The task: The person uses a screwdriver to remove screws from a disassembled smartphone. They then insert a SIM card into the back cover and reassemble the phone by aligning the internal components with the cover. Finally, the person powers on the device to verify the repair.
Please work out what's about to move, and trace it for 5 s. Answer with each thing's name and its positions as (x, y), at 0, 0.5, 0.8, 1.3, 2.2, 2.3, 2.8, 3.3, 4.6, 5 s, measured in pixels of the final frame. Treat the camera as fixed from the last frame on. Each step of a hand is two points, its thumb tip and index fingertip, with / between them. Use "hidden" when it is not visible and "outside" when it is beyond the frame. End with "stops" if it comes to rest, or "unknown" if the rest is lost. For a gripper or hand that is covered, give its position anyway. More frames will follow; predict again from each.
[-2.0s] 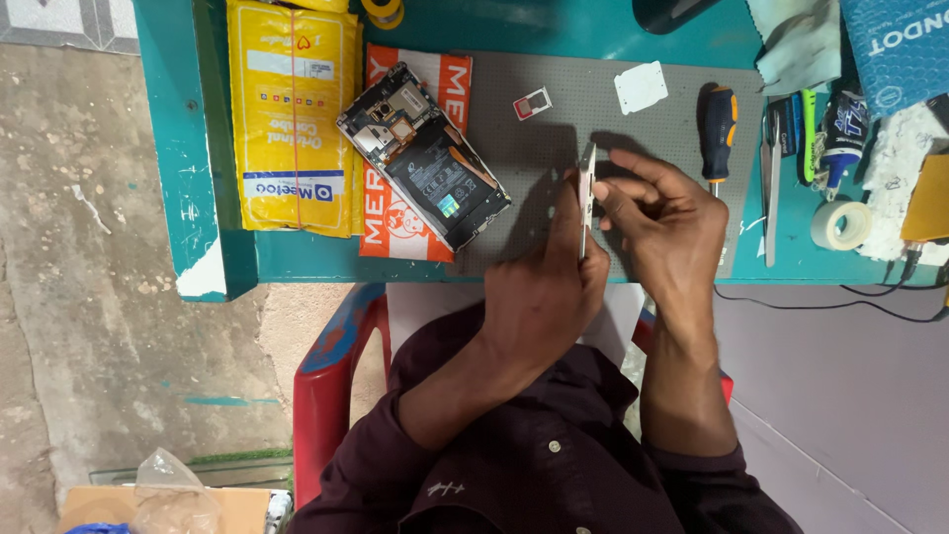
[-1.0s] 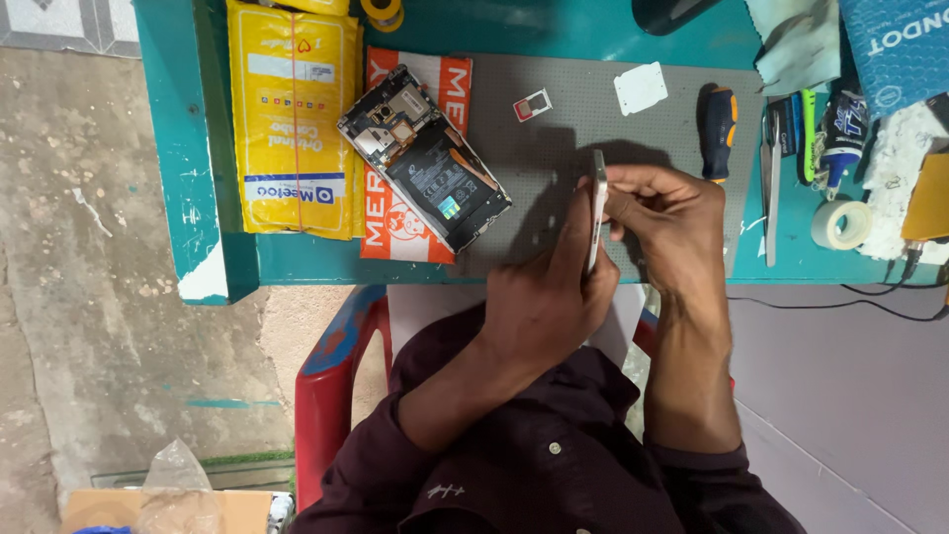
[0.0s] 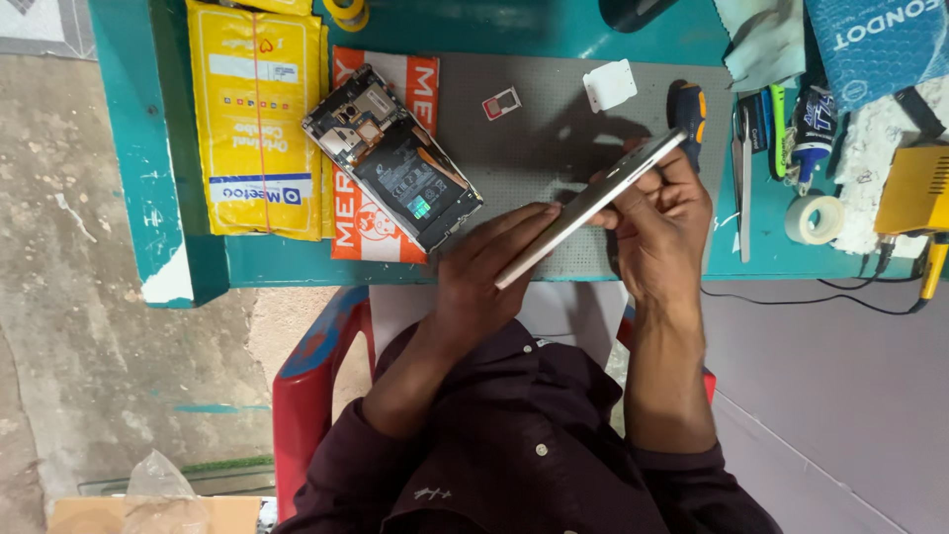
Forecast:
gold phone back cover: (590, 208) (587, 206) (595, 215) (601, 225) (603, 218) (603, 214) (609, 215) (613, 215) (589, 208) (584, 204)
metal tweezers: (746, 193) (746, 193) (746, 193) (746, 193) (746, 193) (746, 193) (746, 193) (746, 193) (740, 185) (767, 183)
left hand: (543, 243)/(550, 210) (534, 248)/(545, 211) (541, 255)/(550, 225) (538, 259)/(553, 225) (537, 263)/(555, 224) (536, 260)/(556, 224) (546, 263)/(557, 222) (546, 262)/(559, 223) (533, 248)/(549, 212) (532, 245)/(547, 208)
right hand: (620, 177)/(629, 147) (628, 189)/(661, 175) (626, 194)/(628, 194) (615, 190)/(629, 192) (597, 207)/(610, 214) (597, 207)/(608, 215) (607, 200)/(621, 222) (595, 209)/(607, 223) (737, 195)/(742, 180) (765, 201)/(766, 187)

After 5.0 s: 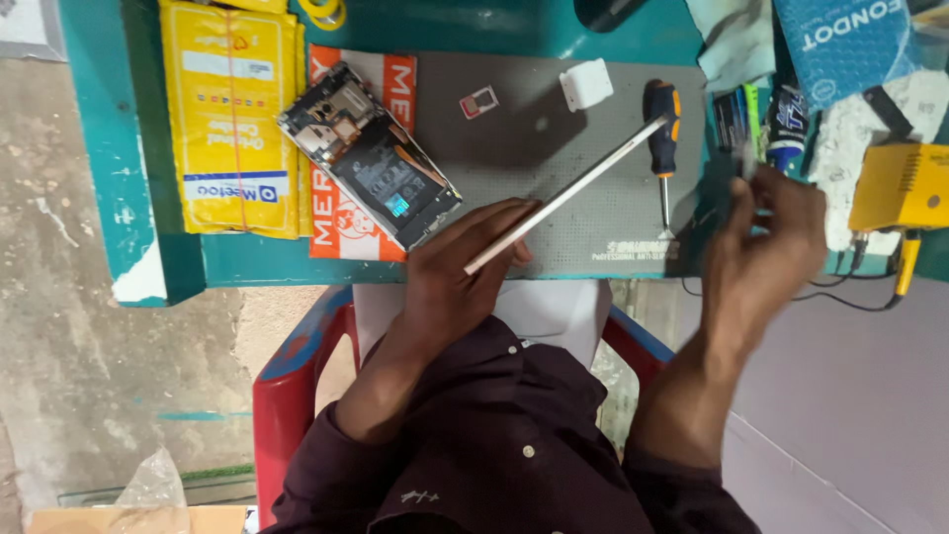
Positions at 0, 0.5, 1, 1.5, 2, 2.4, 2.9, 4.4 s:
metal tweezers: (746, 175) (591, 243) (583, 245) (587, 242) (601, 243) (589, 244) (592, 245) (632, 234)
right hand: (744, 192)/(745, 178) (577, 253)/(596, 235) (573, 250)/(593, 232) (577, 249)/(597, 230) (593, 250)/(615, 228) (581, 250)/(603, 230) (583, 251)/(606, 231) (637, 243)/(637, 228)

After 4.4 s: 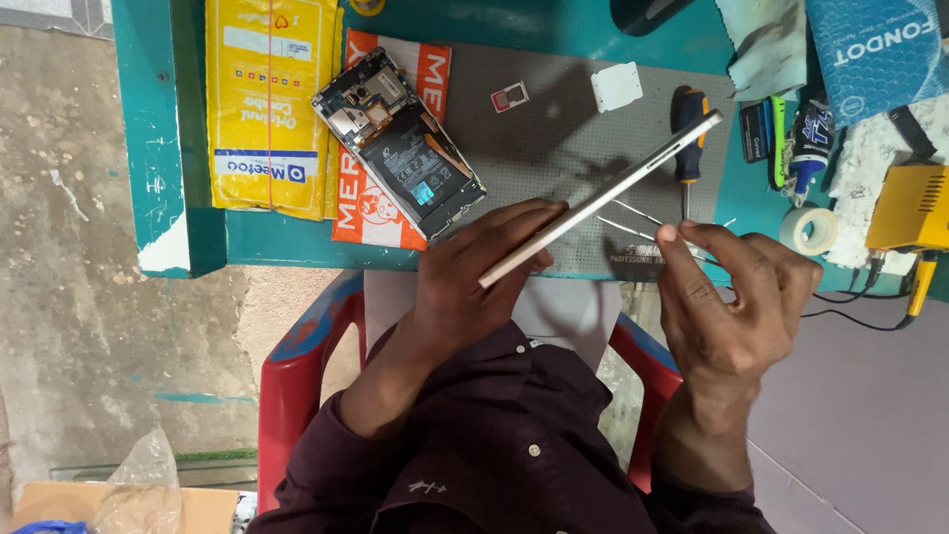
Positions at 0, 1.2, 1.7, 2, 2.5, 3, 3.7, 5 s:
gold phone back cover: (599, 199) (615, 221) (612, 213) (598, 205) (607, 211) (619, 225) (625, 231) (485, 268)
metal tweezers: (661, 234) (700, 236) (710, 234) (768, 209) (746, 206) stops
left hand: (532, 247)/(550, 209) (540, 257)/(561, 215) (547, 250)/(562, 211) (531, 245)/(554, 207) (548, 250)/(559, 214) (548, 260)/(564, 224) (549, 262)/(569, 229) (458, 336)/(465, 269)
right hand: (661, 245)/(664, 229) (694, 237)/(666, 216) (699, 231)/(684, 220) (758, 234)/(781, 206) (651, 227)/(647, 202) (622, 221)/(602, 191) (622, 216)/(604, 196) (517, 256)/(504, 232)

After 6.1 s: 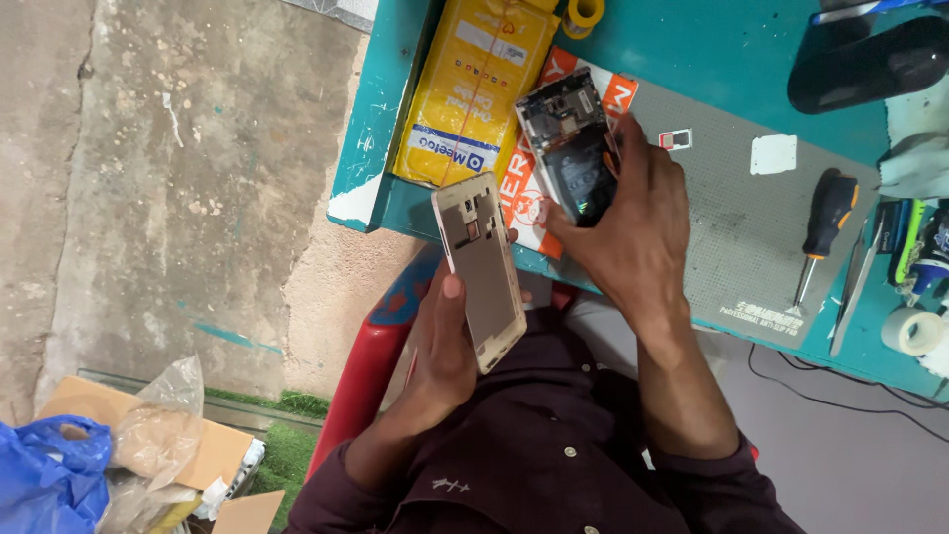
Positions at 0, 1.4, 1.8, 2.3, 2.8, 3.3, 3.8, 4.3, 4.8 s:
gold phone back cover: (480, 270) (678, 259) (687, 249) (679, 245) (675, 249) (674, 248) (678, 251) (680, 254) (689, 256)
smartphone body with battery and screen: (574, 150) (738, 265) (733, 272) (729, 272) (723, 270) (719, 270) (717, 270) (783, 300) (754, 292)
left hand: (443, 276)/(493, 233) (699, 272)/(691, 253) (725, 288)/(708, 255) (715, 286)/(692, 246) (712, 285)/(694, 249) (709, 287)/(689, 251) (718, 291)/(700, 252) (682, 243)/(691, 232) (678, 244)/(697, 240)
right hand: (551, 209)/(631, 115) (717, 312)/(803, 250) (713, 323)/(808, 255) (706, 324)/(804, 262) (700, 319)/(785, 258) (696, 321)/(779, 260) (698, 323)/(765, 260) (872, 354)/(754, 283) (799, 345)/(777, 252)

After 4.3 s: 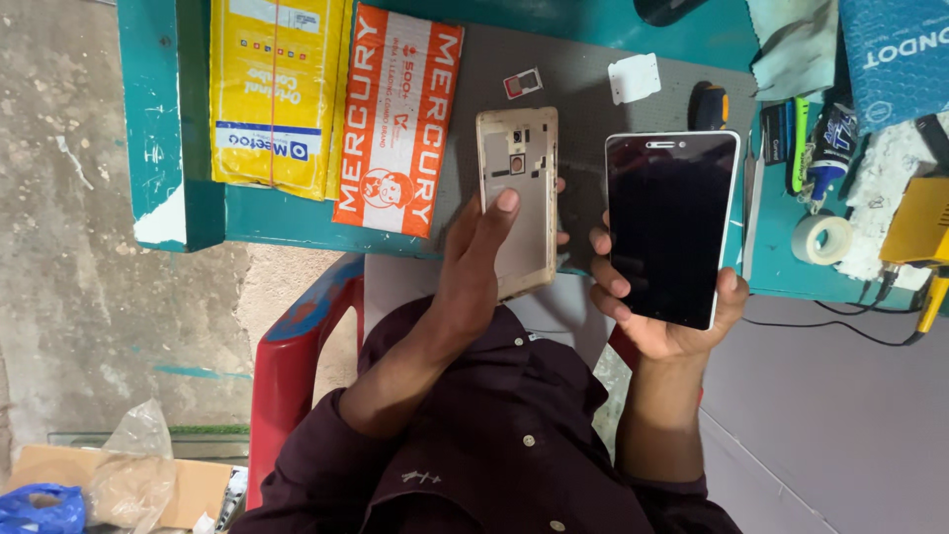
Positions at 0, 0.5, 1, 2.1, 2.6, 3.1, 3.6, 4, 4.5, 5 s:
gold phone back cover: (520, 202) (531, 201) (552, 202) (553, 187) (561, 191) (570, 213) (596, 275) (568, 349) (582, 339) (567, 333)
smartphone body with battery and screen: (670, 228) (638, 226) (632, 206) (574, 187) (572, 188) (580, 201) (603, 278) (573, 353) (584, 344) (567, 341)
left hand: (503, 191)/(540, 173) (498, 193)/(551, 181) (525, 200)/(573, 205) (549, 203)/(586, 190) (570, 216)/(591, 181) (585, 225)/(592, 218) (582, 312)/(573, 292) (547, 384)/(553, 335) (539, 366)/(541, 338) (521, 348)/(536, 315)
right hand: (742, 277)/(621, 217) (657, 282)/(641, 176) (603, 241)/(690, 180) (575, 231)/(604, 172) (578, 244)/(585, 180) (568, 266)/(580, 202) (611, 269)/(620, 213) (593, 346)/(582, 320) (589, 340)/(600, 299) (597, 332)/(608, 310)

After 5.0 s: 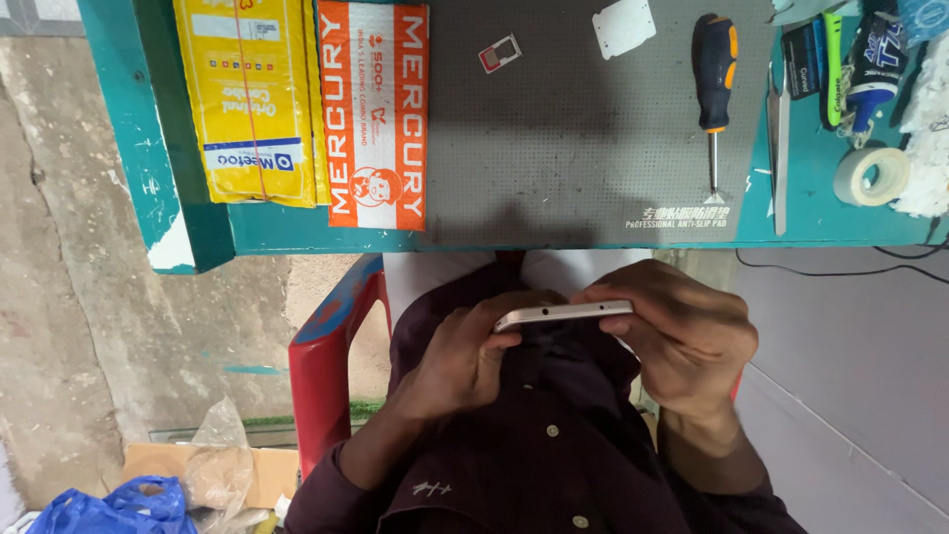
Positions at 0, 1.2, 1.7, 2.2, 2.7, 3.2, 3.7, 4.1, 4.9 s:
gold phone back cover: (564, 313) (539, 262) (535, 276) (583, 271) (573, 251) (570, 243) (560, 239) (581, 222) (533, 196)
smartphone body with battery and screen: (565, 322) (537, 268) (533, 291) (577, 296) (567, 279) (565, 273) (562, 246) (588, 249) (530, 240)
left hand: (515, 333)/(534, 296) (518, 259)/(548, 254) (527, 315)/(519, 249) (572, 312)/(546, 280) (544, 287)/(514, 275) (512, 283)/(482, 269) (556, 243)/(572, 199) (562, 232)/(571, 203) (512, 230)/(519, 220)
right hand: (597, 310)/(603, 287) (579, 293)/(606, 273) (560, 303)/(594, 283) (565, 297)/(598, 275) (573, 279)/(621, 243) (641, 246)/(668, 243) (561, 260)/(600, 229) (558, 264)/(599, 221) (518, 240)/(551, 221)

